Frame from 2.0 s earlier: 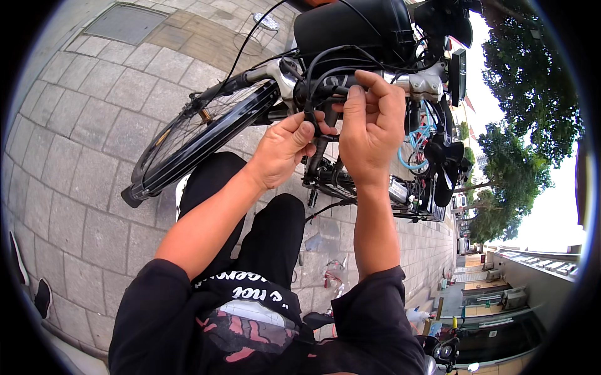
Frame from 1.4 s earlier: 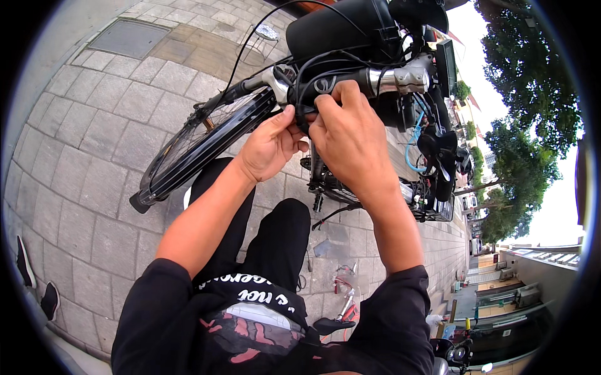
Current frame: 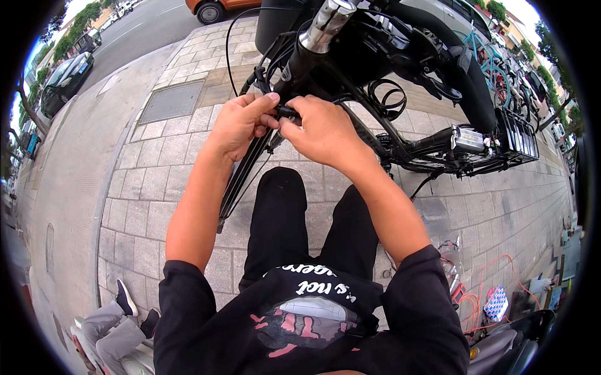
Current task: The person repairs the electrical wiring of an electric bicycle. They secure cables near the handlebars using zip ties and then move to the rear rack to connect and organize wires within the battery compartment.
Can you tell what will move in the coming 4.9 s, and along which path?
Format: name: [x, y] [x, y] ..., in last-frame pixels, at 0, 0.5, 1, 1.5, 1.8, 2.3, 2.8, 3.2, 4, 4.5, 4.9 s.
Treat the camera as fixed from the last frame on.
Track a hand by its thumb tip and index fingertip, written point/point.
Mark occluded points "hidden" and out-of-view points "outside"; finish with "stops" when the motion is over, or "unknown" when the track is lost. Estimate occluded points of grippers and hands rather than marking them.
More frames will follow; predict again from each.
black spiral cable wrap: [286, 112] [280, 108] [280, 109] [276, 104] [273, 103] [276, 103] [271, 92] [276, 103] [265, 101] [265, 99] [271, 95]
bundle of black cables: [270, 97] [272, 91] [270, 92] [267, 90] [266, 89] [266, 88] [261, 81] [263, 88] [264, 87] [262, 86] [267, 80]
left hand: [275, 95]/[272, 105] [273, 96]/[270, 105] [277, 97]/[270, 107] [265, 96]/[266, 107] [262, 102]/[269, 110] [263, 100]/[278, 100] [261, 88]/[270, 98] [254, 86]/[279, 98] [257, 86]/[254, 87] [254, 79]/[262, 75] [264, 74]/[271, 67]
right hand: [288, 120]/[297, 118] [288, 121]/[291, 110] [287, 121]/[296, 123] [280, 110]/[280, 118] [283, 113]/[284, 100] [290, 112]/[286, 96] [285, 115]/[279, 98] [288, 113]/[290, 102] [276, 114]/[274, 88] [278, 110]/[272, 86] [283, 116]/[270, 87]

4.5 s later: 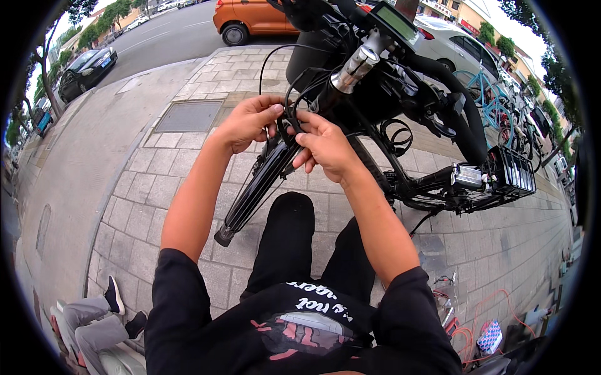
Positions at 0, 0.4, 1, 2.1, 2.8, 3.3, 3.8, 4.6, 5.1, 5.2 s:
black spiral cable wrap: [290, 127] [296, 124] [297, 123] [307, 126] [297, 111] [298, 113] [294, 117] [299, 117] [304, 108] [303, 111]
bundle of black cables: [288, 114] [294, 110] [294, 108] [305, 113] [304, 123] [305, 121] [299, 102] [300, 99] [308, 92] [307, 93]
left hand: [283, 107]/[289, 105] [292, 104]/[298, 99] [297, 110]/[290, 87] [290, 120]/[293, 107] [300, 105]/[304, 102] [292, 100]/[291, 109] [291, 97]/[292, 108] [297, 105]/[298, 109] [302, 106]/[303, 92] [301, 106]/[303, 90]
right hand: [301, 138]/[296, 116] [305, 143]/[296, 117] [308, 139]/[302, 125] [317, 111]/[322, 102] [291, 92]/[278, 90] [298, 86]/[286, 80] [301, 120]/[299, 110] [307, 117]/[308, 120] [311, 125]/[317, 118] [312, 124]/[316, 120]

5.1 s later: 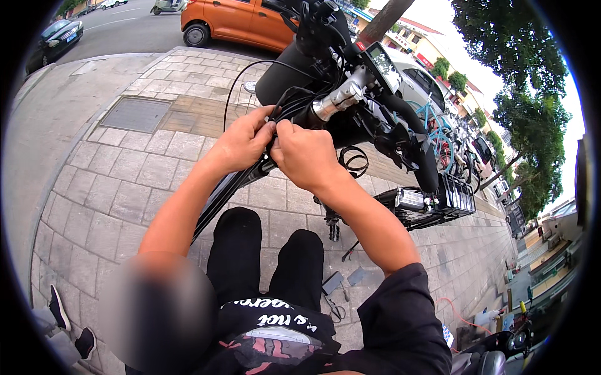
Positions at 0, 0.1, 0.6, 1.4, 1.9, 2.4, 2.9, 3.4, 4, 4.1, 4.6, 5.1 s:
black spiral cable wrap: [273, 127] [272, 130] [262, 129] [246, 127] [260, 114] [268, 131] [274, 115] [263, 127] [276, 124] [276, 123] [275, 107] [267, 115]
bundle of black cables: [280, 112] [279, 112] [278, 128] [276, 154] [269, 139] [270, 119] [279, 110] [274, 108] [278, 113] [279, 113] [270, 140] [268, 134]
left hand: [272, 125]/[273, 110] [271, 124]/[273, 108] [252, 119]/[256, 114] [275, 132]/[276, 135] [262, 127]/[269, 122] [260, 118]/[265, 121] [272, 120]/[268, 118] [261, 118]/[268, 124] [266, 121]/[273, 125] [268, 122]/[274, 126] [269, 120]/[278, 121] [270, 106]/[272, 118]
right hand: [279, 145]/[285, 139] [280, 144]/[285, 141] [256, 136]/[261, 124] [274, 124]/[264, 117] [287, 115]/[284, 116] [279, 134]/[280, 128] [277, 133]/[282, 115] [272, 124]/[276, 130] [273, 127]/[282, 129] [276, 128]/[284, 129] [270, 115]/[280, 111] [273, 98]/[264, 96]

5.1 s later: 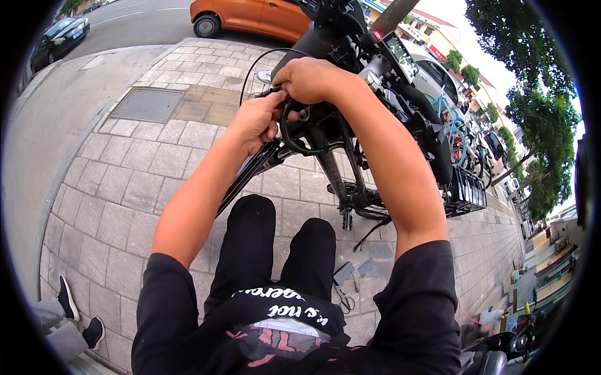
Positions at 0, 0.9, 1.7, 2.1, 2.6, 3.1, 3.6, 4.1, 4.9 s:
black spiral cable wrap: [284, 101] [282, 115] [294, 113] [308, 112] [293, 94] [296, 100] [297, 107] [291, 103] [294, 103]
bundle of black cables: [285, 120] [291, 97] [297, 102] [299, 105] [293, 126] [290, 115] [300, 97] stops
left hand: [287, 92]/[288, 104] [285, 116]/[285, 117] [290, 123]/[293, 116] [291, 125]/[294, 112] [296, 121]/[294, 108] [292, 95]/[292, 109] [297, 109]/[287, 116] [289, 117]/[293, 115] [288, 114]/[294, 103]
right hand: [290, 84]/[280, 82] [291, 106]/[292, 114] [293, 111]/[293, 119] [309, 113]/[313, 115] [295, 87]/[297, 79] [295, 63]/[293, 61] [304, 117]/[310, 106] [292, 104]/[291, 108] [287, 103]/[286, 111]

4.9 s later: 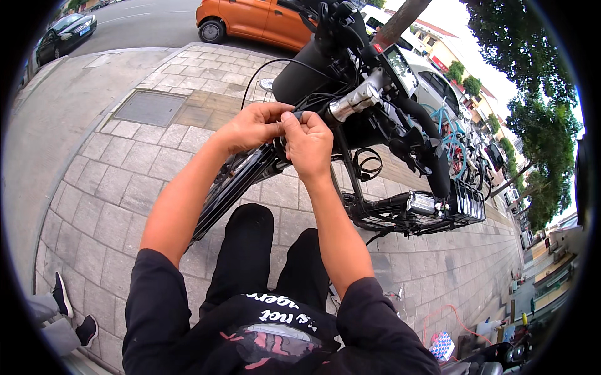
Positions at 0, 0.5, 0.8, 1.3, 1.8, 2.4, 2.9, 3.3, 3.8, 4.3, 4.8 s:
black spiral cable wrap: [295, 115] [292, 117] [290, 112] [287, 111] [297, 117] [284, 136] [284, 136] [276, 136] [264, 121] [224, 90] [216, 74]
bundle of black cables: [302, 105] [289, 132] [291, 117] [287, 131] [299, 106] [283, 141] [291, 120] [286, 121] [270, 112] [235, 78] [230, 65]
left hand: [288, 126]/[295, 116] [298, 128]/[294, 116] [294, 119]/[289, 103] [299, 117]/[293, 112] [297, 117]/[295, 120] [297, 122]/[299, 121] [304, 96]/[306, 115] [303, 107]/[298, 94] [289, 97]/[286, 96] [253, 59]/[250, 68] [239, 55]/[241, 57]
right hand: [287, 115]/[286, 123] [282, 86]/[288, 88] [301, 89]/[297, 86] [286, 85]/[285, 81] [296, 126]/[303, 116] [302, 118]/[300, 104] [297, 197]/[296, 188] [268, 263]/[266, 259] [271, 268]/[268, 266] [257, 275]/[255, 272] [253, 277]/[252, 272]

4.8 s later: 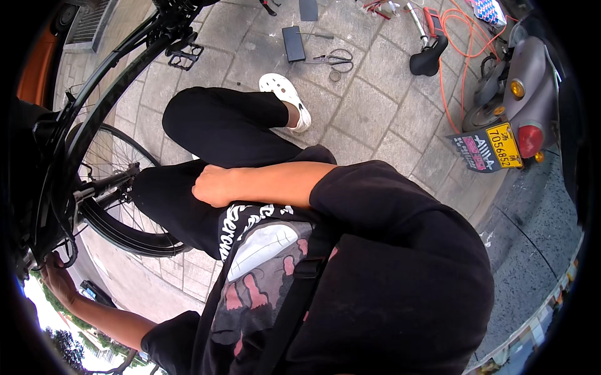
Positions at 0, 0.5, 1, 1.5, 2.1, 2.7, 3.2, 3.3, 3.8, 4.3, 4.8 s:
black spiral cable wrap: [64, 263] [67, 264] [65, 262] [68, 261] [62, 249] [51, 235] [66, 231] [65, 234] [70, 241] [66, 237] [70, 231]
bundle of black cables: [54, 257] [56, 256] [54, 256] [57, 256] [54, 244] [45, 237] [51, 232] [50, 234] [47, 238] [58, 236] [60, 233]
left hand: [47, 257]/[46, 251] [50, 260]/[48, 252] [45, 254]/[46, 249] [41, 255]/[43, 247] [46, 249]/[48, 237] [40, 232]/[41, 233] [39, 239]/[43, 223] [39, 242]/[43, 226] [46, 240]/[40, 241] [61, 257]/[58, 246] [59, 238]/[60, 222]
right hand: [213, 197]/[210, 193] [213, 200]/[210, 195] [214, 200]/[210, 197] [213, 200]/[210, 196] [216, 182]/[218, 175] [219, 174]/[220, 166] stops

